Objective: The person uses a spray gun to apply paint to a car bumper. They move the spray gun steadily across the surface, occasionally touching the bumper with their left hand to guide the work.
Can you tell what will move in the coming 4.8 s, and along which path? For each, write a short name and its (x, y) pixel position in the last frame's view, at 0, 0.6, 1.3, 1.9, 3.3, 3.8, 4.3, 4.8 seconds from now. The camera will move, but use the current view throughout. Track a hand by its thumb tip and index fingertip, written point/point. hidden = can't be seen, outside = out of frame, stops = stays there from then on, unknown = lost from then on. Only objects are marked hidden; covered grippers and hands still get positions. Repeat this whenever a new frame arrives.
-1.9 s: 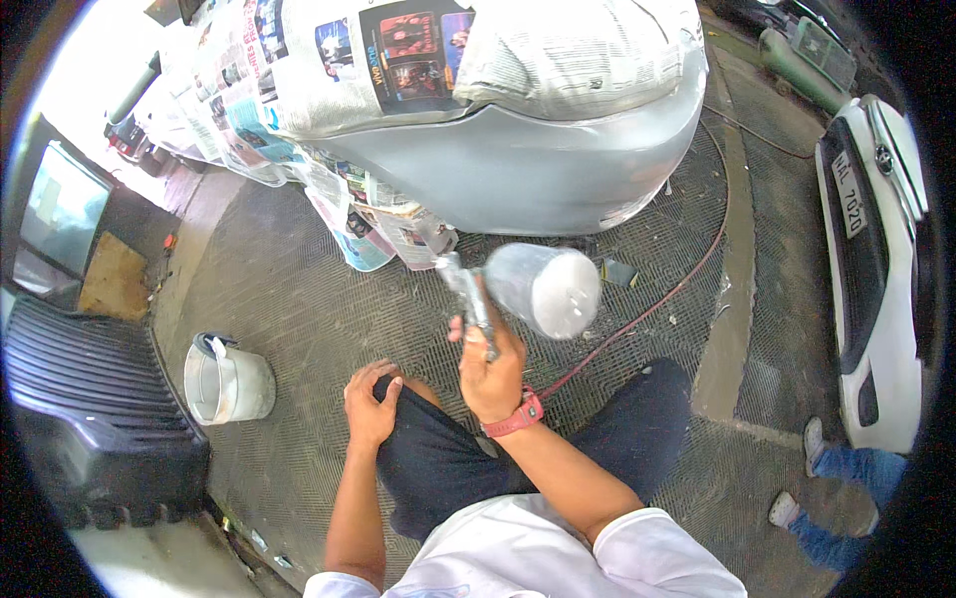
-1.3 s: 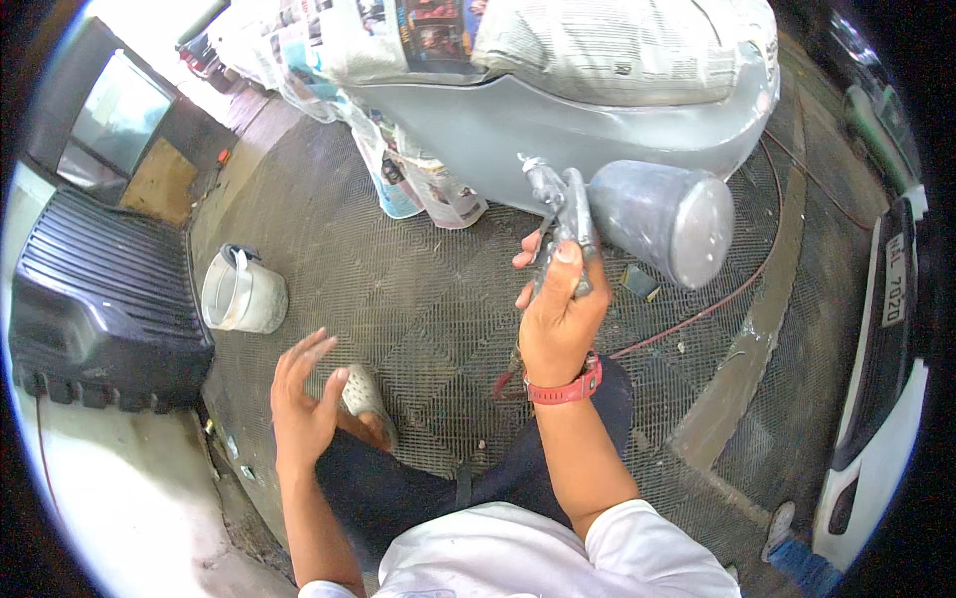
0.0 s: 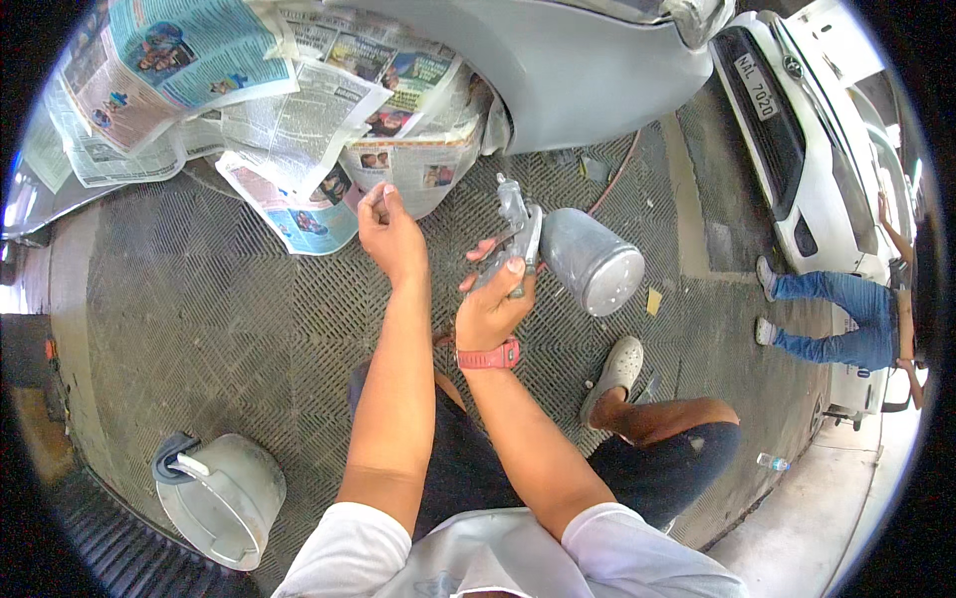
paint spray gun with gray cup: (556, 248) (534, 239) (551, 269) (514, 221) (524, 47) (717, 66) (813, 153) (695, 169)
red air hose: (614, 179) (528, 287) (599, 186) (526, 300) (686, 280) (635, 398) (651, 320) (637, 410)
left hand: (389, 188)/(385, 186) (352, 202)/(351, 200) (381, 196)/(380, 194) (319, 216)/(317, 213) (434, 268)/(420, 263) (451, 277)/(439, 265) (440, 275)/(429, 260) (453, 282)/(441, 262)
right hand: (518, 255)/(495, 240) (507, 231)/(490, 229) (508, 268)/(515, 235) (462, 257)/(434, 214) (446, 147)/(444, 84) (727, 82)/(646, 101) (816, 156)/(772, 151) (680, 211)/(621, 199)

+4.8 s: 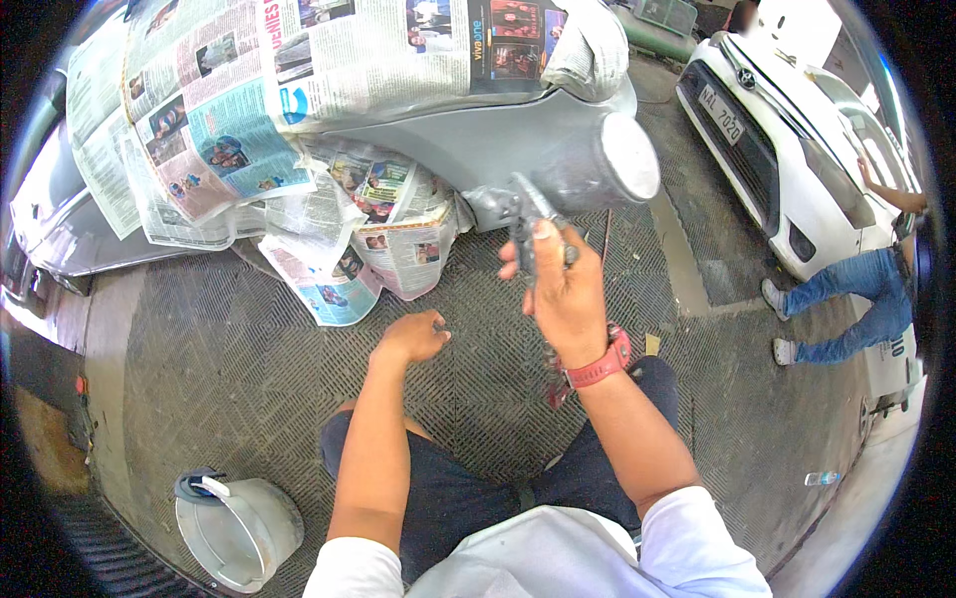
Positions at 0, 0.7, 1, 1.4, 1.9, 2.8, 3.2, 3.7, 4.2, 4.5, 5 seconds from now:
paint spray gun with gray cup: (560, 191) (572, 246) (573, 271) (545, 287) (615, 262) (613, 249) (613, 256) (607, 255) (544, 283) (592, 256) (636, 242)
red air hose: (565, 389) (549, 404) (524, 404) (583, 346) (553, 401) (669, 320) (665, 343) (666, 335) (673, 323) (680, 317) (706, 313)
left hand: (446, 336)/(438, 324) (442, 337)/(434, 323) (441, 339)/(435, 324) (441, 342)/(434, 326) (432, 354)/(425, 335) (518, 467)/(447, 422) (529, 407)/(465, 367) (530, 393)/(479, 356) (536, 395)/(493, 361) (533, 394)/(490, 361) (526, 392)/(497, 353)
right hand: (544, 221)/(519, 231) (560, 276)/(535, 277) (562, 285)/(536, 290) (532, 304)/(516, 303) (600, 266)/(581, 270) (608, 260)/(591, 256) (609, 264)/(588, 263) (601, 265)/(584, 263) (541, 301)/(533, 287) (586, 274)/(576, 266) (634, 258)/(620, 252)

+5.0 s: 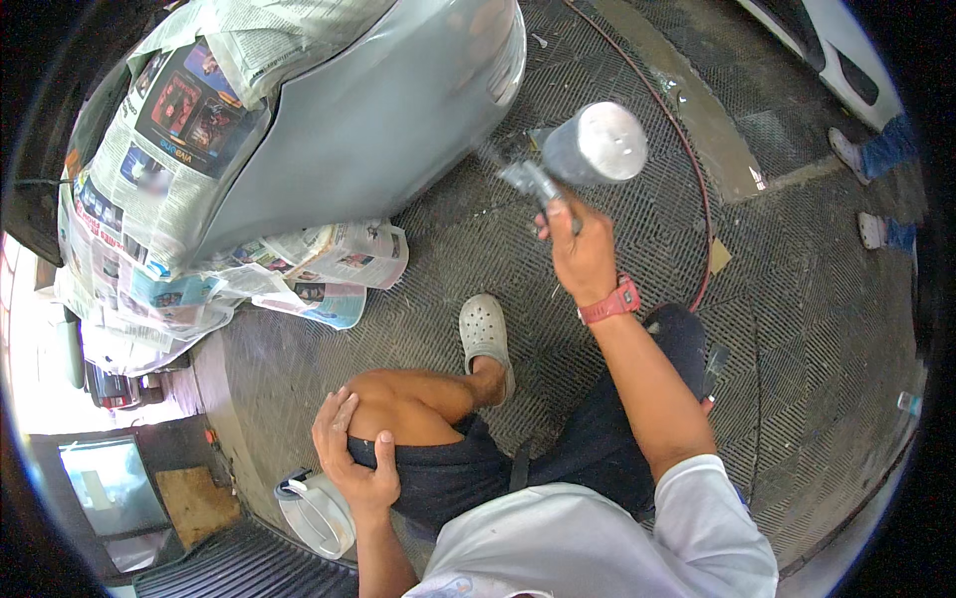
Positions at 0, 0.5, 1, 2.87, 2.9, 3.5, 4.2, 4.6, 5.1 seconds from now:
paint spray gun with gray cup: (559, 164) (622, 99) (569, 92) (403, 88) (391, 87) outside outside outside outside
red air hose: (708, 247) (716, 267) (722, 236) (685, 172) (686, 171) (723, 247) (652, 240) (705, 177) (682, 243)
left hand: (388, 431)/(353, 399) (390, 426)/(358, 394) (402, 419)/(369, 384) (406, 424)/(372, 394) (407, 424)/(372, 393) (409, 416)/(374, 386) (414, 420)/(375, 389) (409, 426)/(371, 396) (397, 424)/(363, 396)
right hand: (551, 196)/(543, 184) (605, 126)/(589, 125) (571, 126)/(557, 128) (406, 105)/(410, 137) (399, 102)/(404, 137) outside outside outside outside

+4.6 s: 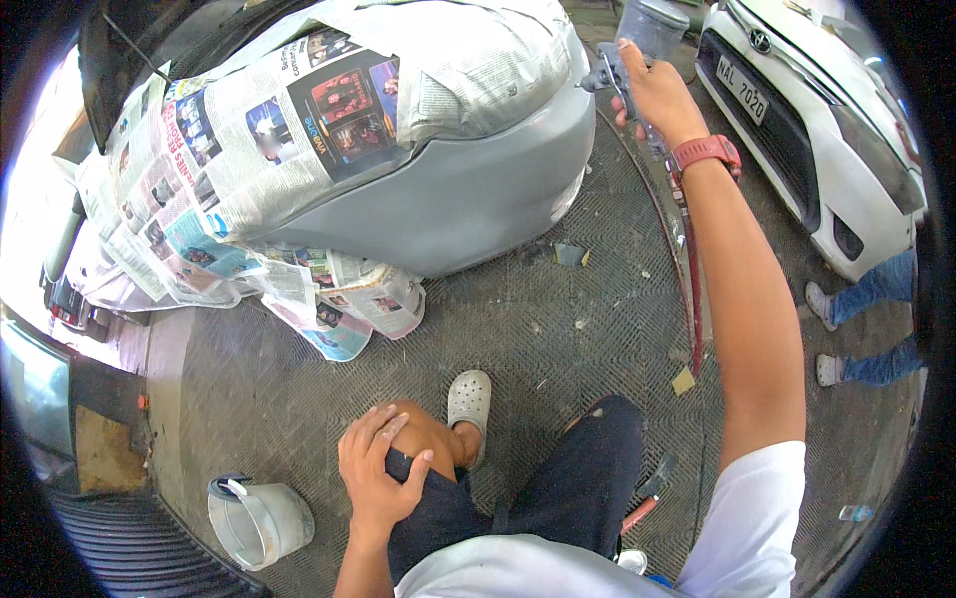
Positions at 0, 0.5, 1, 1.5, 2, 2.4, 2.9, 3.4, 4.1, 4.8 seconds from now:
paint spray gun with gray cup: (629, 52) (595, 87) (362, 136) (257, 242) (452, 330) (478, 336) (558, 312) (528, 305) (512, 316) (585, 279)
red air hose: (696, 314) (679, 349) (565, 363) (576, 334) (533, 369) (538, 396) (571, 418) (610, 379) (633, 374) (657, 394)
left hand: (429, 454)/(404, 420) (419, 450)/(395, 418) (380, 499)/(346, 475) (370, 469)/(348, 452) (356, 446)/(344, 432) (356, 431)/(349, 420) (351, 433)/(345, 422) (345, 439)/(337, 428) (338, 444)/(331, 432) (338, 445)/(328, 433)
right hand: (619, 41)/(621, 96) (593, 83)/(583, 128) (337, 155)/(365, 186) (249, 294)/(266, 274) (428, 344)/(437, 321) (459, 348)/(456, 347) (536, 324)/(522, 321) (514, 317)/(502, 319) (499, 335)/(494, 335) (568, 300)/(564, 294)

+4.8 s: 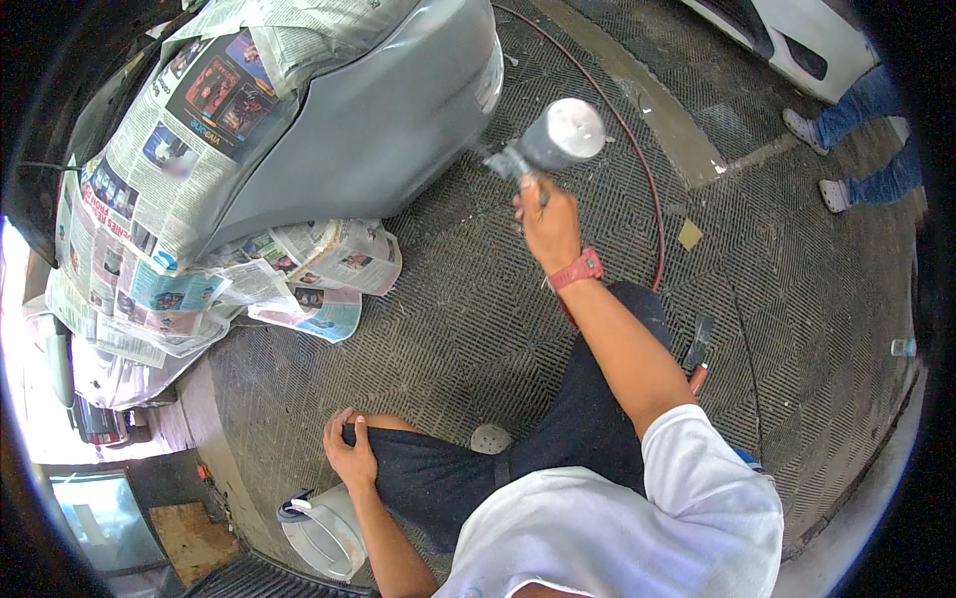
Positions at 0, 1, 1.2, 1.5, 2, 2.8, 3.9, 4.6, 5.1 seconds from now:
paint spray gun with gray cup: (533, 151) (453, 214) (510, 148) (523, 137) (481, 143) (507, 67) (558, 81) (554, 51) outside
red air hose: (660, 247) (652, 233) (650, 229) (645, 231) (635, 225) (643, 225) (675, 129) (656, 83) outside
left hand: (361, 420)/(349, 413) (368, 413)/(356, 405) (367, 416)/(356, 408) (370, 414)/(357, 406) (374, 406)/(362, 398) (382, 394)/(371, 385) (588, 290)/(567, 257) (632, 326)/(598, 307) (773, 255)/(747, 245)
right hand: (522, 178)/(519, 176) (460, 241)/(455, 226) (502, 184)/(501, 175) (514, 174)/(507, 167) (479, 183)/(477, 174) (494, 102)/(486, 110) (563, 100)/(557, 115) (544, 53)/(545, 76) outside

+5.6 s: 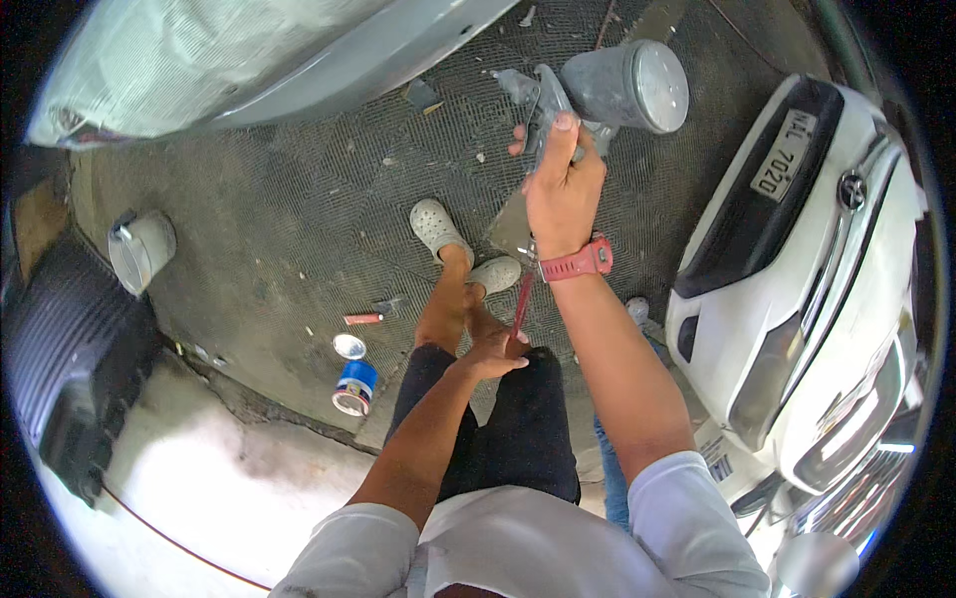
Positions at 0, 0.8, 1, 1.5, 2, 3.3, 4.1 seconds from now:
paint spray gun with gray cup: (578, 93) outside outside hidden outside outside outside
red air hose: (520, 311) (673, 240) (691, 243) (710, 227) (705, 227) (659, 258) (625, 264)
left hand: (524, 366)/(522, 335) (618, 325)/(597, 306) (640, 318)/(618, 304) (639, 313)/(613, 296) (645, 322)/(617, 308) (626, 322)/(608, 320) (577, 325)/(563, 330)
right hand: (556, 119)/(525, 127) outside outside unknown

